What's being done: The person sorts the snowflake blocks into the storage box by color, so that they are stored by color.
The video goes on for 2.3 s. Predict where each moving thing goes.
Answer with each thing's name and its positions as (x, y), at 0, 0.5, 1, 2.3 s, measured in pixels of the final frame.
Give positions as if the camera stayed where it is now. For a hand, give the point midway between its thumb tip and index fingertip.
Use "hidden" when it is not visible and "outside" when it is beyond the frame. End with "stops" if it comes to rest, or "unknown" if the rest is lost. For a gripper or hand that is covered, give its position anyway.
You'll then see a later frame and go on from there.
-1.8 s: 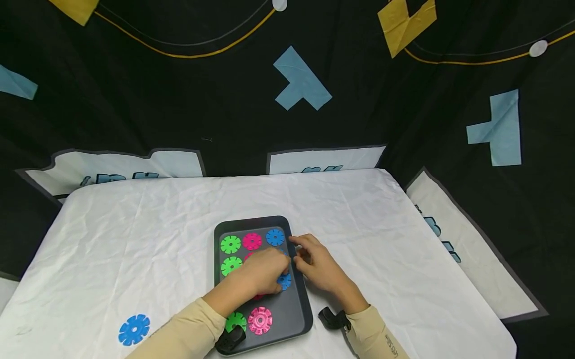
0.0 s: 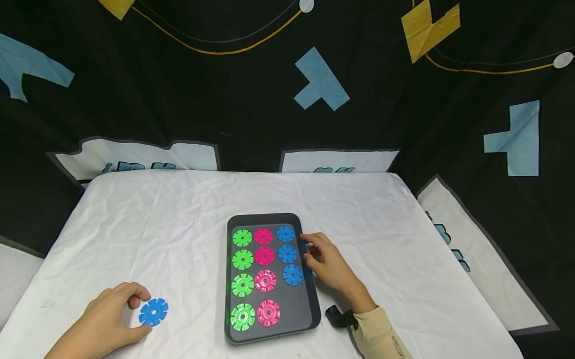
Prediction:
blue snowflake block: (154, 312) (163, 306) (174, 298) (296, 281)
left hand: (147, 314) (162, 308) (171, 298) (288, 282)

